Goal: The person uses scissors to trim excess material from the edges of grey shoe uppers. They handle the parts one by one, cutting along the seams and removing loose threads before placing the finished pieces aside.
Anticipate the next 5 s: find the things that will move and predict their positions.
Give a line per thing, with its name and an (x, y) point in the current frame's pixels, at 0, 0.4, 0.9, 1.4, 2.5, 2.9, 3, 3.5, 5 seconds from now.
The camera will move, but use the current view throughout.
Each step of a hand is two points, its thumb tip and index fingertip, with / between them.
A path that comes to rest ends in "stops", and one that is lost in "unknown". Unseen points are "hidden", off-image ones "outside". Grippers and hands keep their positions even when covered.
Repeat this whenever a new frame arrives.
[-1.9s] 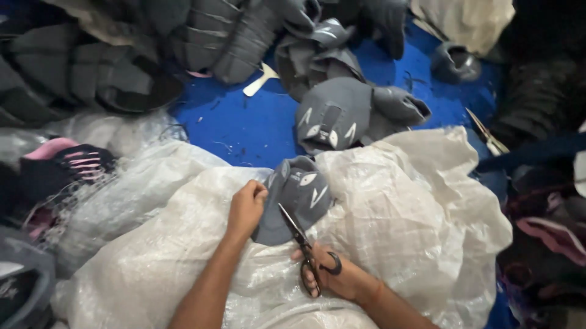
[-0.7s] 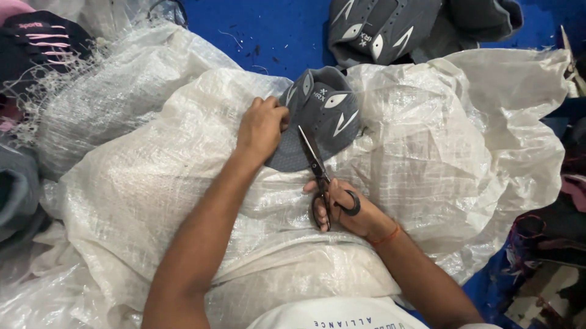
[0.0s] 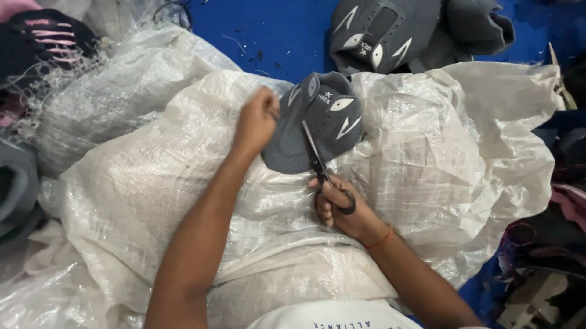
black-handled scissors: (320, 167) (343, 157) (421, 48) (337, 100) (317, 109) (333, 86) (331, 82) (328, 101) (397, 70)
grey shoe upper with white logo: (314, 122) (302, 114) (317, 90) (304, 82) (276, 54) (272, 26) (279, 28) (284, 32) (314, 108)
left hand: (271, 110)/(274, 107) (310, 119)/(301, 92) (302, 88)/(294, 96) (295, 102)/(293, 75) (278, 97)/(263, 66) (294, 100)/(277, 80) (298, 104)/(283, 85) (298, 107)/(285, 86) (294, 111)/(291, 86)
right hand: (326, 183)/(312, 186) (332, 186)/(324, 164) (393, 102)/(373, 62) (306, 139)/(316, 94) (295, 132)/(311, 102) (316, 112)/(340, 90) (311, 114)/(329, 100) (307, 117)/(320, 102) (358, 134)/(348, 73)

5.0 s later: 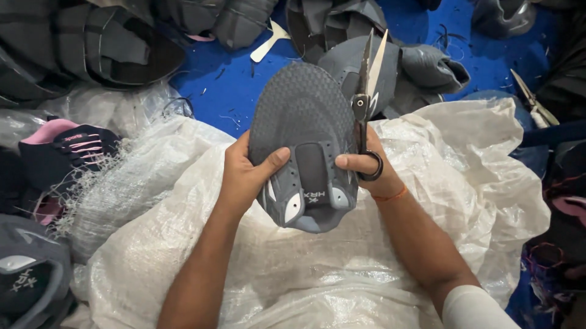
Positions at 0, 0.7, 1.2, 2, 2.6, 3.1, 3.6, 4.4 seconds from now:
black-handled scissors: (363, 105) (368, 109) (314, 153) (372, 99) (373, 102) (390, 90) (366, 118) (355, 133)
grey shoe upper with white logo: (304, 146) (292, 135) (294, 188) (298, 128) (311, 131) (316, 129) (292, 126) (285, 136)
left hand: (286, 150)/(282, 131) (261, 136)/(243, 118) (300, 169)/(294, 161) (270, 148)/(264, 125) (259, 134)/(269, 128) (284, 173)/(291, 163) (257, 134)/(268, 107) (284, 146)/(272, 124)
right hand: (342, 160)/(326, 114) (338, 161)/(336, 116) (313, 192)/(303, 166) (349, 149)/(345, 112) (342, 155)/(335, 108) (365, 127)/(351, 92) (354, 126)/(338, 124) (315, 173)/(327, 121)

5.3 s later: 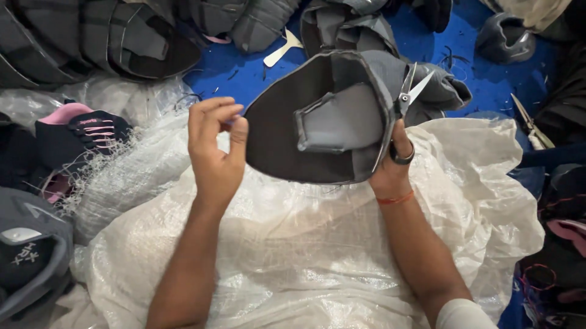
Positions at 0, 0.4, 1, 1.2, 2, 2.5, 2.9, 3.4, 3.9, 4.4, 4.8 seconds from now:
black-handled scissors: (403, 103) (375, 114) (354, 126) (312, 139) (272, 204) (271, 202) (282, 177) (280, 178) (289, 164) (290, 184) (285, 191)
grey shoe upper with white logo: (320, 119) (313, 155) (269, 164) (263, 188) (259, 191) (260, 191) (257, 191) (254, 187) stops
left hand: (245, 118)/(240, 110) (302, 161)/(290, 139) (260, 138)/(260, 137) (258, 165)/(259, 163) (241, 165)/(239, 163) (242, 164)/(236, 161) (233, 170)/(232, 156) (249, 205)/(250, 192) (232, 186)/(234, 184) (227, 179)/(229, 172) (227, 176)/(231, 172)
right hand: (401, 122)/(375, 103) (367, 158)/(348, 117) (328, 141)/(336, 123) (308, 172)/(297, 154) (286, 198)/(264, 226) (283, 197)/(263, 225) (287, 190)/(276, 199) (277, 197)/(276, 199) (283, 194)/(284, 182) (319, 196)/(297, 173) (310, 206)/(292, 183)

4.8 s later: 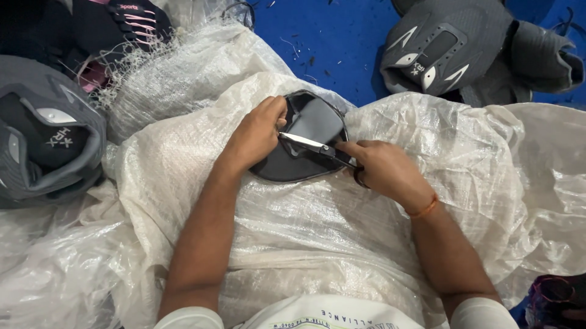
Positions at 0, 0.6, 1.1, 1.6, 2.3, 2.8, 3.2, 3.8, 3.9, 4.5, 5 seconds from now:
black-handled scissors: (330, 152) (325, 154) (333, 153) (351, 156) (345, 165) (382, 140) (428, 92) (483, 113) (473, 115) (502, 102) (505, 101)
grey shoe upper with white logo: (299, 137) (300, 137) (301, 133) (308, 136) (312, 137) (313, 135) (314, 140) (422, 85) (413, 106) (430, 83) (428, 92)
left hand: (274, 120)/(279, 117) (274, 118)/(278, 116) (276, 108)/(274, 95) (304, 157)/(304, 141) (295, 135)/(300, 136) (288, 113)/(293, 95) (321, 173)/(327, 138) (358, 101)/(353, 85) (367, 112)/(364, 95) (385, 136)/(382, 114) (385, 148)/(386, 132)
right hand: (352, 173)/(339, 145) (340, 181)/(335, 151) (344, 181)/(342, 151) (368, 182)/(365, 155) (364, 191)/(356, 163) (384, 166)/(382, 138) (403, 123)/(417, 95) (448, 142)/(446, 120) (430, 143)/(435, 111) (426, 144)/(451, 112) (419, 142)/(450, 120)

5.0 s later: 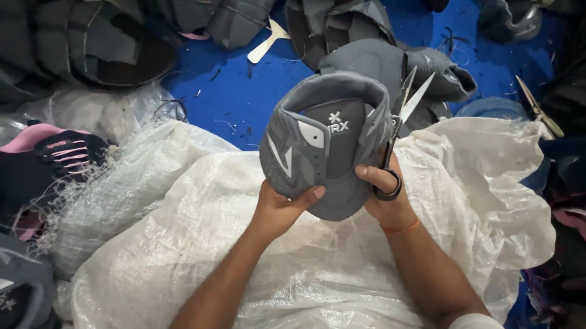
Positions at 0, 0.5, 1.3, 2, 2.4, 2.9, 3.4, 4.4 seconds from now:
black-handled scissors: (395, 130) (388, 131) (418, 124) (410, 124) (403, 134) (401, 133) (376, 138) (372, 143)
grey shoe upper with white logo: (325, 146) (325, 149) (344, 142) (207, 235) (110, 272) outside stops
stack of nested grey shoe uppers: (96, 46) (96, 46) (96, 46) (96, 46) (96, 46) (96, 46) (96, 46) (51, 55)
left hand: (320, 190)/(317, 174) (321, 193)/(318, 174) (314, 178)/(311, 146) (236, 203)/(241, 197) outside (192, 150)/(188, 137) (222, 149)/(226, 144) (58, 59)/outside
right hand: (345, 179)/(356, 160) (339, 184)/(356, 174) (368, 165)/(376, 138) (384, 142)/(381, 121) (383, 145)/(385, 124) (378, 158)/(374, 138) (366, 145)/(356, 136) (363, 155)/(354, 145)

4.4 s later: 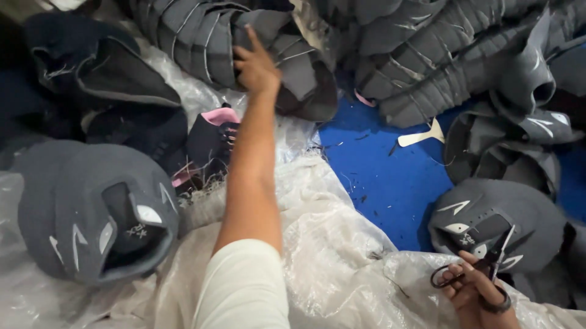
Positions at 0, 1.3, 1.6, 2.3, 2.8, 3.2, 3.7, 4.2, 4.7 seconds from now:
black-handled scissors: (488, 263) (483, 268) (475, 264) (488, 274) (502, 269) (486, 248) (501, 238) (484, 234) (507, 248)
stack of nested grey shoe uppers: (270, 64) (252, 71) (248, 73) (396, 131) (422, 163) (444, 150) outside stops
grey shoe upper with black lining: hidden hidden hidden hidden (371, 158) (364, 141) (397, 156) (391, 143) (461, 223)
grey shoe upper with black lining: hidden hidden hidden hidden hidden hidden hidden (400, 181) (380, 199)
left hand: (269, 67)/(246, 25) (231, 70)/(176, 52) (224, 84)/(189, 54) (359, 100)/(386, 67) (356, 164)/(351, 152) (377, 144)/(369, 142) (387, 170)/(391, 163) (385, 153)/(378, 145) (433, 226)/(418, 227)
right hand: (472, 269)/(465, 253) (465, 273)/(459, 258) (455, 267)/(452, 256) (468, 272)/(464, 260) (481, 267)/(476, 253) (467, 252)/(469, 239) (461, 247)/(473, 228) (452, 247)/(461, 228) (469, 265)/(472, 233)

